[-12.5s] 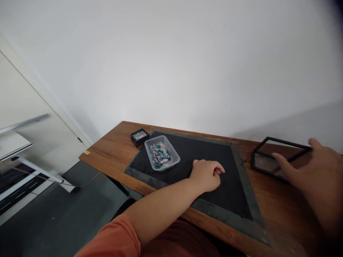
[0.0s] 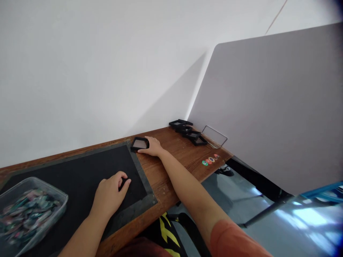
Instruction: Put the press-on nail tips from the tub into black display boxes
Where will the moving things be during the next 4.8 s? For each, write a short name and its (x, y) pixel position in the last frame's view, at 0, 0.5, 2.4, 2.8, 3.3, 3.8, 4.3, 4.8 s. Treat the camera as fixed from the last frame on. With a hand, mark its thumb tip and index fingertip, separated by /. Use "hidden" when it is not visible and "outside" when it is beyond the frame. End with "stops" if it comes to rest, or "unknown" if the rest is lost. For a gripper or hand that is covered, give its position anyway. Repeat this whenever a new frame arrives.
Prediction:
black display box with clear window: (140, 144) (140, 144) (131, 147) (131, 149) (133, 150) (134, 151) (128, 154) (124, 158)
right hand: (138, 152)/(144, 136) (138, 151)/(144, 137) (144, 136)/(131, 152) (146, 134)/(137, 148) (144, 138)/(145, 147) (142, 140)/(144, 148) (135, 154)/(137, 157) (132, 162)/(129, 148)

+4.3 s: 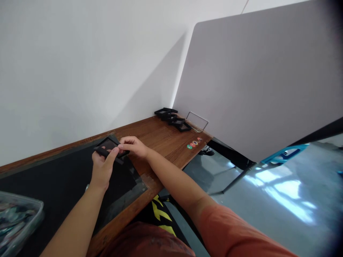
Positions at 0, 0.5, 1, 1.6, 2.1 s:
black display box with clear window: (111, 148) (107, 152) (102, 151) (100, 154) (102, 150)
left hand: (117, 146)/(108, 147) (116, 145)/(107, 147) (116, 148)/(103, 147) (115, 152)/(97, 146) (112, 151)/(100, 146)
right hand: (117, 147)/(121, 150) (116, 156)/(111, 142) (116, 165)/(106, 142) (116, 165)/(106, 145) (116, 160)/(112, 136)

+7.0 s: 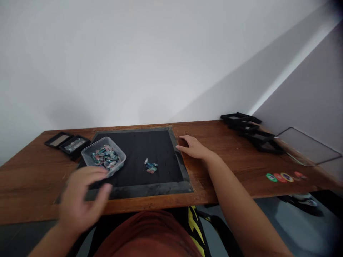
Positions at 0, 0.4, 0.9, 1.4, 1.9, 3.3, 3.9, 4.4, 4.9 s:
black display box with clear window: (259, 136) (259, 136) (259, 136) (259, 136) (257, 137) (155, 161) (153, 164) (154, 165) (156, 167)
left hand: (120, 190)/(120, 179) (162, 178)/(160, 160) (161, 170)/(164, 160) (159, 167)/(162, 165) (159, 168)/(163, 167) (155, 163)/(158, 156) (152, 164)/(159, 159) (156, 172)/(162, 152) (155, 176)/(166, 156)
right hand: (176, 146)/(178, 137) (177, 147)/(178, 137) (201, 129)/(207, 124) (249, 132)/(260, 132) (245, 139)/(252, 139) (157, 176)/(163, 147) (152, 180)/(160, 148) (154, 182)/(161, 152) (155, 187)/(160, 147)

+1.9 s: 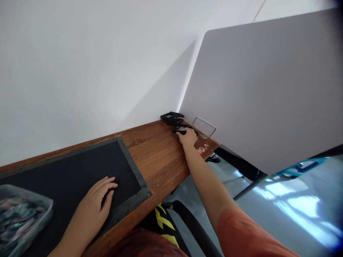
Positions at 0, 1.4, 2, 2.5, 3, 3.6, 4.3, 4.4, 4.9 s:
black display box with clear window: (183, 130) (90, 196) (87, 202) (87, 205) (87, 208) (96, 208) (94, 214) stops
left hand: (113, 191)/(117, 187) (98, 193)/(105, 180) (93, 197)/(106, 182) (100, 205)/(108, 174) (98, 213)/(112, 177) (114, 210)/(115, 181) (116, 229)/(113, 182) (117, 230)/(111, 182) (117, 232)/(112, 181)
right hand: (178, 133)/(182, 131) (102, 209)/(108, 167) (96, 219)/(104, 170) (99, 221)/(105, 175) (102, 227)/(102, 169) (110, 226)/(104, 175) (118, 240)/(105, 179) (118, 242)/(104, 179) (117, 244)/(105, 178)

